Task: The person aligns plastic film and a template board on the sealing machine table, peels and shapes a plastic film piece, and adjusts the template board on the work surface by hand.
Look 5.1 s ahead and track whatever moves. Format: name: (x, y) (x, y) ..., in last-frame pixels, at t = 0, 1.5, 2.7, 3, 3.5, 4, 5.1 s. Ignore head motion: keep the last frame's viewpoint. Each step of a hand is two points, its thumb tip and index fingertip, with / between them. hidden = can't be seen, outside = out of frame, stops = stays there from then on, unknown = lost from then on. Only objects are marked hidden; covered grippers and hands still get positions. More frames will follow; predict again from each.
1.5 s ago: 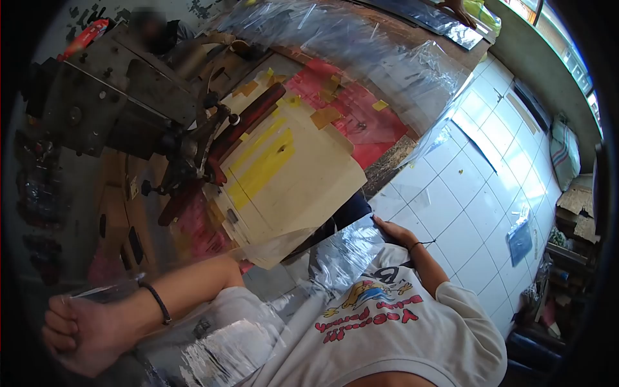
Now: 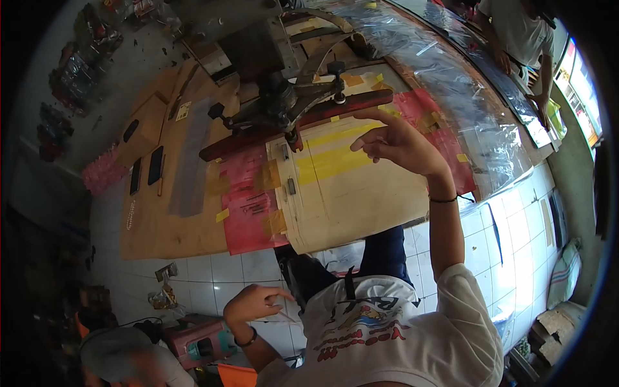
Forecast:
clear plastic film sheet: (327, 215) (325, 192) (320, 195) stops
left hand: (281, 310)/(291, 299) (332, 235)/(321, 213) (313, 236)/(309, 224) (312, 237)/(308, 225) (309, 240)/(305, 229) (307, 243)/(302, 230) (308, 246)/(300, 233)
right hand: (368, 148)/(355, 116) (327, 177)/(321, 153) (327, 180)/(319, 162) (327, 178)/(319, 161) (328, 175)/(321, 160) (327, 181)/(323, 161) (327, 180)/(325, 158)

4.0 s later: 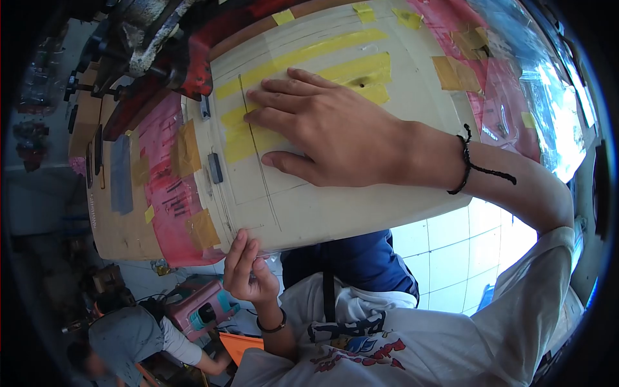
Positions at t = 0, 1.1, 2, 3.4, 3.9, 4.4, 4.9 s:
clear plastic film sheet: (269, 179) (269, 183) (259, 174) (255, 171) (253, 170) (256, 169) (257, 175)
right hand: (273, 155)/(263, 114) (272, 152)/(267, 106) (277, 139)/(260, 105) (267, 127)/(259, 92) (276, 136)/(263, 109) (278, 131)/(262, 111) (276, 136)/(258, 114)

